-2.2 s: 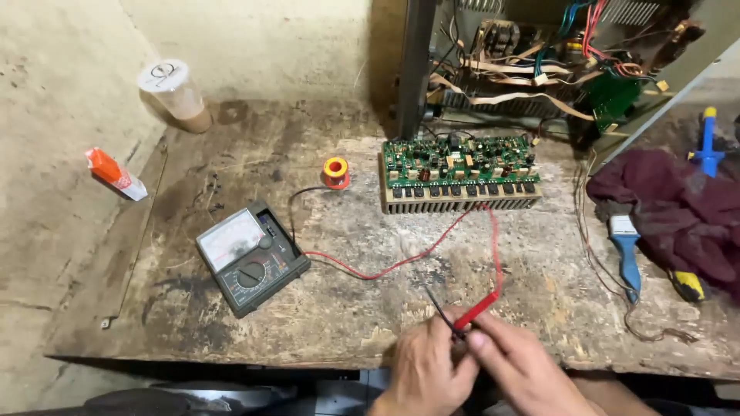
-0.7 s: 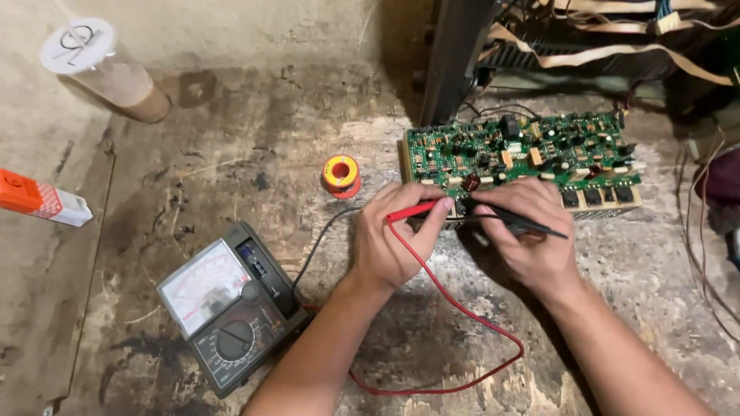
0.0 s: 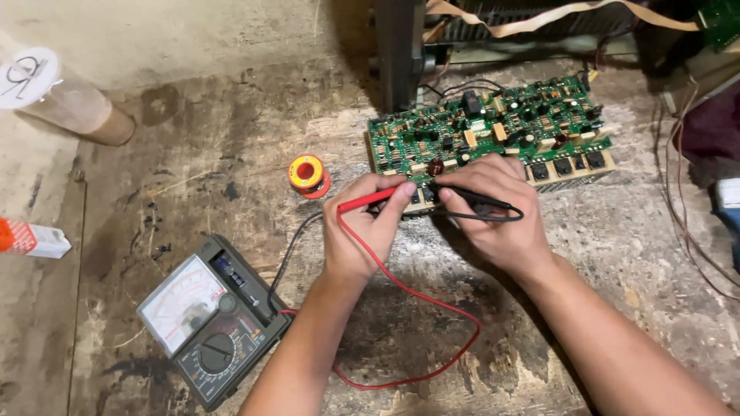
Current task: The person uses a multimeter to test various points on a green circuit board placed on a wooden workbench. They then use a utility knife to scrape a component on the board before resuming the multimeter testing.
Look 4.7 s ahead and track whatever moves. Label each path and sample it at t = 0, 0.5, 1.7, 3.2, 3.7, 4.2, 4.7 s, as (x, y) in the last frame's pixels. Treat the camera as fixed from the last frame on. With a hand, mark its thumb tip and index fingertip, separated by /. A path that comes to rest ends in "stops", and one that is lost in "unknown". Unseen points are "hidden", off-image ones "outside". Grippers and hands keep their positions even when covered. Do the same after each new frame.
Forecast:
red multimeter probe: (370, 199) (371, 201) (378, 202) (403, 207) (407, 210) stops
black multimeter probe: (476, 198) (477, 198) (478, 198) (503, 204) (518, 201) (522, 200) (511, 202)
left hand: (409, 187)/(406, 183) (410, 187)/(409, 184) (416, 185)/(414, 183) (429, 202)/(429, 187) (432, 205)/(437, 191) stops
right hand: (441, 190)/(437, 183) (442, 191)/(438, 185) (445, 192)/(441, 186) (466, 190)/(466, 190) (484, 183)/(481, 183) (486, 183)/(481, 183) (479, 185)/(475, 185)

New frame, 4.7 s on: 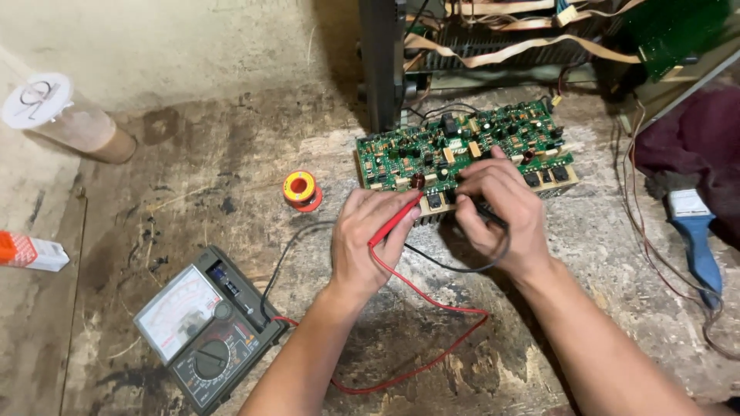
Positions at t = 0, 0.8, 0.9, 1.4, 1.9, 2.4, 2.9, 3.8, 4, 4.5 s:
red multimeter probe: (394, 221) (417, 219) (417, 222) (414, 225) (414, 225) (416, 220) (413, 223) (407, 235) (416, 230) (420, 227)
black multimeter probe: (488, 213) (499, 200) (495, 203) (491, 201) (489, 201) (493, 197) (495, 198) (547, 189) (528, 200) (492, 227)
left hand: (416, 213)/(420, 197) (439, 210)/(440, 195) (438, 211)/(441, 194) (434, 212)/(438, 196) (440, 212)/(442, 198) (439, 209)/(441, 196) (438, 213)/(441, 199) (429, 218)/(431, 204) (442, 223)/(443, 209) (458, 229)/(460, 210)
right hand: (459, 197)/(456, 198) (470, 192)/(468, 191) (467, 195)/(465, 193) (464, 193)/(462, 191) (464, 192)/(462, 190) (468, 191)/(470, 189) (470, 192)/(470, 190) (532, 172)/(517, 158) (502, 192)/(494, 178) (477, 212)/(470, 214)

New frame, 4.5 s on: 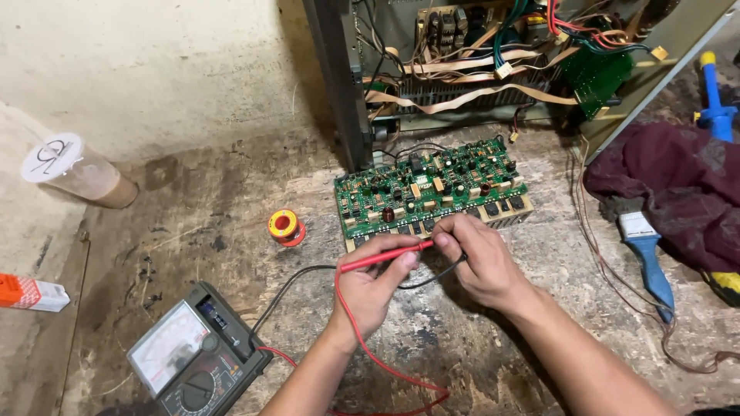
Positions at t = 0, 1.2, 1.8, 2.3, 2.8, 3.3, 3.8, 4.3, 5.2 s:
red multimeter probe: (384, 255) (418, 253) (420, 253) (420, 255) (467, 324) stops
black multimeter probe: (457, 253) (498, 229) (495, 230) (480, 233) (510, 264) stops
green circuit board on heatsink: (430, 191) (430, 191) (430, 191) (430, 191) (430, 191) (430, 191) (422, 198) (424, 205) (443, 210)
maroon cloth: (673, 185) (673, 185) (673, 185) (673, 185) (673, 185) outside outside stops
red and black utility knife: hidden hidden hidden hidden hidden (666, 176) (649, 149) (569, 232) (512, 244)
left hand: (416, 256)/(418, 238) (437, 239)/(435, 227) (438, 239)/(438, 224) (434, 240)/(435, 225) (485, 373)/(486, 302) (344, 204)/(324, 188) (334, 195)/(331, 188) (346, 211)/(333, 203) (386, 225)/(358, 216)
right hand: (437, 240)/(433, 242) (467, 220)/(462, 217) (467, 222)/(460, 213) (454, 223)/(448, 214) (665, 210)/(684, 176) outside (635, 162)/(668, 149) (562, 242)/(570, 211) (493, 259)/(491, 220)

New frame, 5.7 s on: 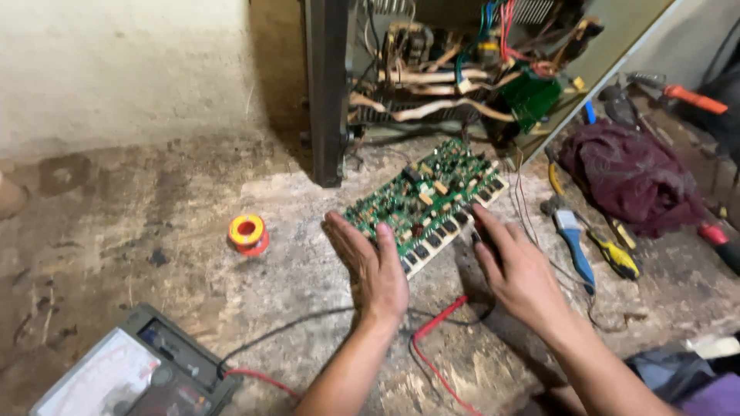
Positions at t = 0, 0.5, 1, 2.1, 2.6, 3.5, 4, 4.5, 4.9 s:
green circuit board on heatsink: (423, 206) (422, 200) (422, 199) (434, 193) stops
red and black utility knife: (486, 239) (551, 207) (533, 173) (531, 177) stops
left hand: (378, 223)/(335, 216) (370, 211)/(331, 205) (370, 207)/(331, 201) (377, 209)/(338, 201) stops
right hand: (477, 248)/(472, 209) (473, 213)/(469, 199) (477, 195)/(468, 188) stops

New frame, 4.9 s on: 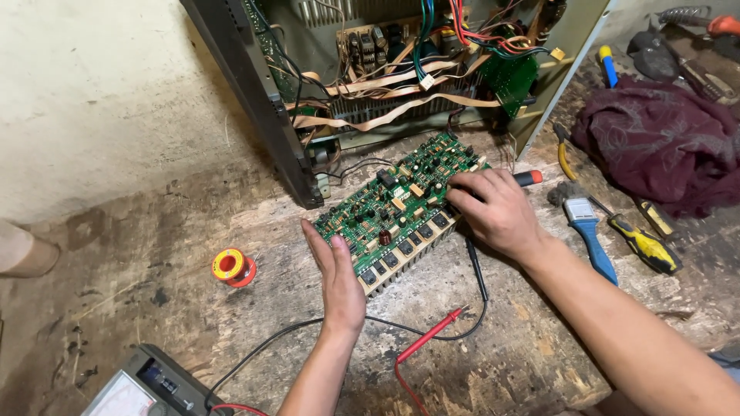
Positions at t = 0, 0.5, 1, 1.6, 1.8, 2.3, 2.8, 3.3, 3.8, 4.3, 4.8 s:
red and black utility knife: (521, 179) (524, 176) (526, 181) (526, 178) (526, 178) (530, 179) (535, 182) (594, 201) (582, 202) (571, 207) (570, 215)
right hand: (455, 200)/(446, 193) (456, 197)/(447, 195) (455, 200)/(446, 193) (454, 199)/(445, 195) (455, 199)/(447, 196) (454, 200)/(446, 193) (453, 198)/(448, 191) (490, 179)/(489, 171) (465, 200)/(473, 195) (462, 203)/(470, 200) (458, 207)/(471, 204)

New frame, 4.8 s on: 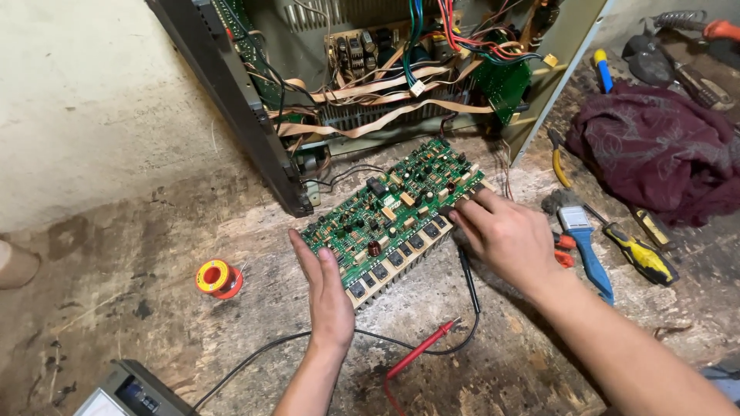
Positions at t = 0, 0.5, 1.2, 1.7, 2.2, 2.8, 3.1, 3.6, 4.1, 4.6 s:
red and black utility knife: (560, 242) (559, 250) (546, 245) (478, 221) (511, 200) (478, 237) (478, 237) (428, 205) (496, 205) (491, 203)
left hand: (320, 252)/(290, 232) (322, 250)/(290, 233) (322, 252)/(292, 232) (332, 240)/(296, 227) (377, 322)/(290, 220) (393, 318)/(337, 248) (419, 318)/(367, 239) (428, 306)/(378, 240) stops
right hand: (450, 216)/(463, 214) (450, 217)/(468, 221) (444, 222)/(452, 218) (463, 208)/(457, 206) (477, 201)/(492, 185) (448, 177)/(459, 155) (424, 144)/(427, 156) (455, 181)/(447, 160) (438, 197)/(434, 185) (435, 193)/(430, 185)

